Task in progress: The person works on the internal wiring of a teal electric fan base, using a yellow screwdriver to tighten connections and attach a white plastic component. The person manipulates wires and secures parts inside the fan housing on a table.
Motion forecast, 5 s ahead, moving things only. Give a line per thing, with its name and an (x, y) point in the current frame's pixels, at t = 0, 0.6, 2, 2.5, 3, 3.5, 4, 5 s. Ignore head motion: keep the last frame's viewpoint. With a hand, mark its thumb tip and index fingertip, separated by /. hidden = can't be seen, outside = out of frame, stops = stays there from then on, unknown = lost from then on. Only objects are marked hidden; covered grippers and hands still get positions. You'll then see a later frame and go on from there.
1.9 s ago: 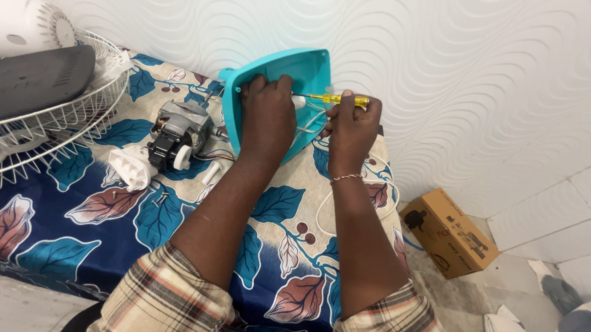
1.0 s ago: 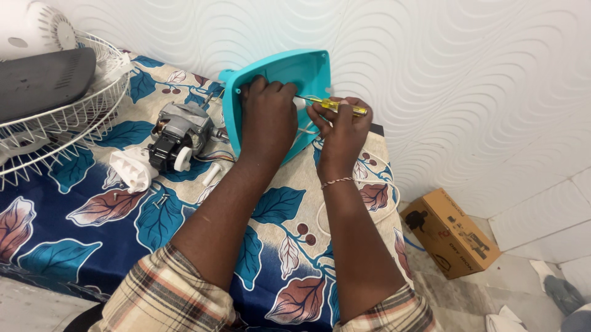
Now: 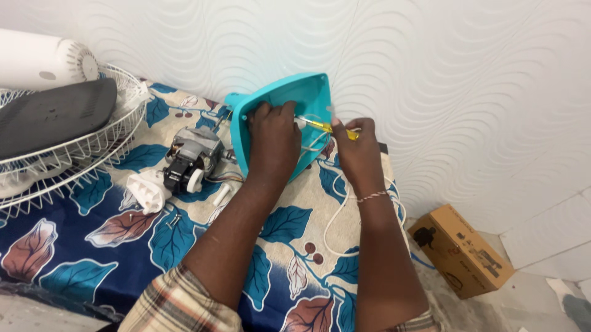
yellow screwdriver: (329, 128) (332, 128) (335, 127) (333, 127) (331, 122) (327, 118) (324, 124) (317, 137)
left hand: (293, 126)/(295, 108) (293, 126)/(296, 112) (295, 128)/(296, 114) (294, 127)/(296, 114) (293, 128)/(296, 119) (291, 128)/(296, 117) (287, 128)/(292, 114) (299, 137)/(291, 103)
right hand: (340, 120)/(348, 128) (354, 120)/(344, 133) (346, 120)/(348, 121) (349, 119)/(348, 128) (342, 115)/(348, 118) (337, 114)/(345, 106) (325, 109)/(345, 125) (324, 133)/(323, 154)

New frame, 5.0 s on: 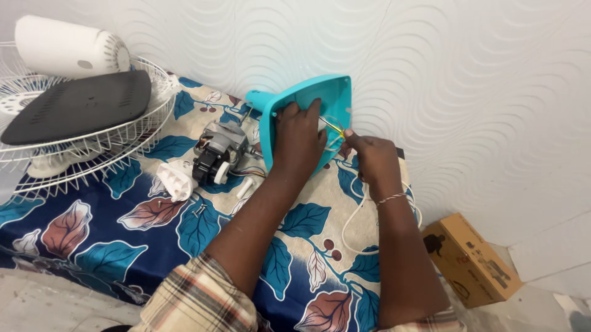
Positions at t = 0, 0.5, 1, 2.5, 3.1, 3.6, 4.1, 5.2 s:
yellow screwdriver: (343, 134) (347, 137) (357, 131) (311, 193) (324, 206) stops
left hand: (324, 132)/(318, 99) (334, 142)/(313, 90) (317, 180)/(321, 149) (159, 179)/(156, 177) (153, 198)/(148, 193) (196, 207)/(196, 197) (189, 206)/(199, 194) (197, 203)/(193, 197)
right hand: (349, 130)/(346, 151) (359, 124)/(349, 140) (377, 123)/(368, 127) (327, 162)/(327, 166) (322, 148)/(329, 152) (318, 147)/(328, 150) (318, 147)/(328, 150) (316, 144)/(321, 148)

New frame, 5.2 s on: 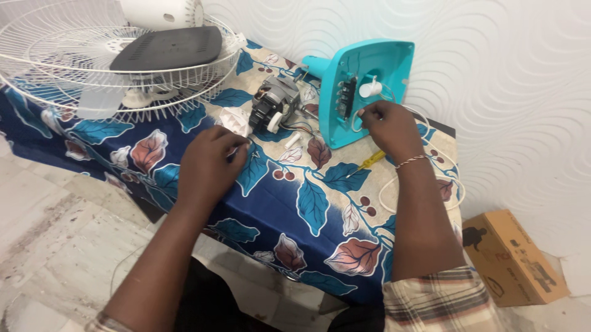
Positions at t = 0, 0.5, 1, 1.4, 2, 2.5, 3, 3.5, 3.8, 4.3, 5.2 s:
small metal screw: (249, 143) (316, 108) (368, 77) (370, 80) (355, 81) (353, 81) hidden hidden hidden (356, 79) (356, 83)
left hand: (247, 147)/(243, 141) (313, 117)/(311, 107) (352, 85)/(365, 69) (339, 95)/(348, 66) (345, 94)/(345, 69) (347, 93)/(350, 65) (348, 94)/(349, 69) (348, 94)/(350, 69) (348, 93)/(349, 70) (348, 95)/(351, 62) (349, 93)/(333, 59)
right hand: (360, 111)/(363, 118) (345, 102)/(340, 96) (374, 84)/(374, 72) (373, 82)/(371, 75) (361, 82)/(355, 77) (356, 83)/(351, 77) (356, 83)/(352, 76) (356, 82)/(353, 77) (355, 84)/(353, 78) (360, 84)/(357, 76) (362, 87)/(357, 82)

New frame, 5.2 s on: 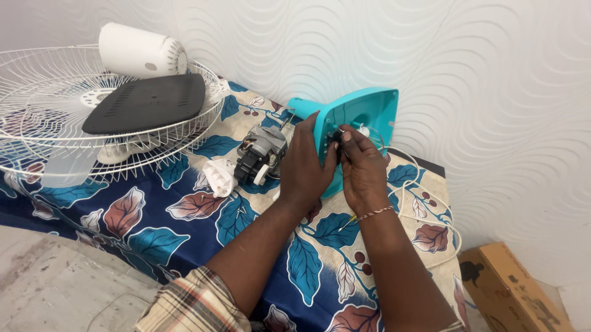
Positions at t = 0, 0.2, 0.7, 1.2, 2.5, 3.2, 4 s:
yellow screwdriver: (353, 219) (353, 219) (353, 219) (353, 219) (353, 219) (362, 207) (375, 154)
left hand: (335, 144)/(317, 112) (336, 144)/(318, 113) (335, 144)/(317, 113) (334, 145)/(324, 109) (334, 147)/(340, 123) stops
right hand: (348, 134)/(343, 128) (348, 134)/(344, 128) (347, 133)/(344, 129) (347, 131)/(345, 127) (355, 140)/(352, 135) (379, 208)/(380, 194) (407, 152)/(411, 141)

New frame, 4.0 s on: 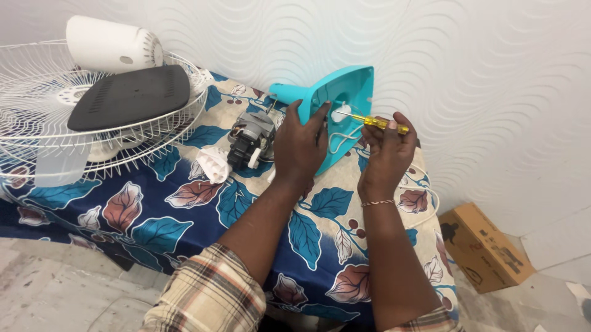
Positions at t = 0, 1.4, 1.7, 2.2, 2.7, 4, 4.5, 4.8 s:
right hand: (393, 123)/(395, 113) (384, 118)/(385, 110) (384, 120)/(386, 111) (378, 118)/(399, 106) (373, 118)/(393, 105) (382, 116)/(392, 103) (375, 119)/(379, 115) (373, 120)/(378, 114)

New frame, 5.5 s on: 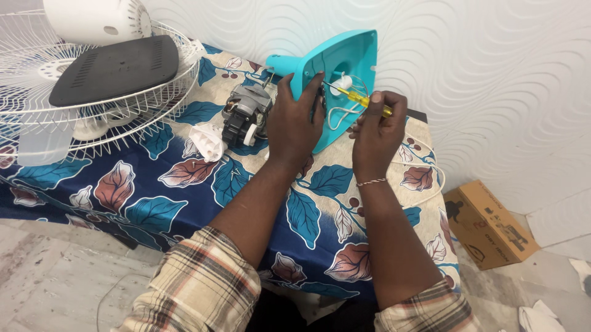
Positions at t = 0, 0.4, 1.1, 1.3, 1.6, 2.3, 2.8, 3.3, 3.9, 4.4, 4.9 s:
left hand: (321, 99)/(321, 73) (321, 99)/(321, 72) (319, 99)/(319, 73) (320, 98)/(320, 72) (319, 98)/(319, 72) (319, 99)/(312, 60) (316, 99)/(287, 55) stops
right hand: (376, 96)/(373, 99) (377, 95)/(374, 101) (376, 98)/(379, 100) (379, 94)/(373, 104) (377, 100)/(378, 96) (377, 96)/(377, 86) (373, 93)/(372, 97) (371, 91)/(371, 102) (364, 100)/(369, 97) (365, 96)/(367, 111) (368, 94)/(376, 91)

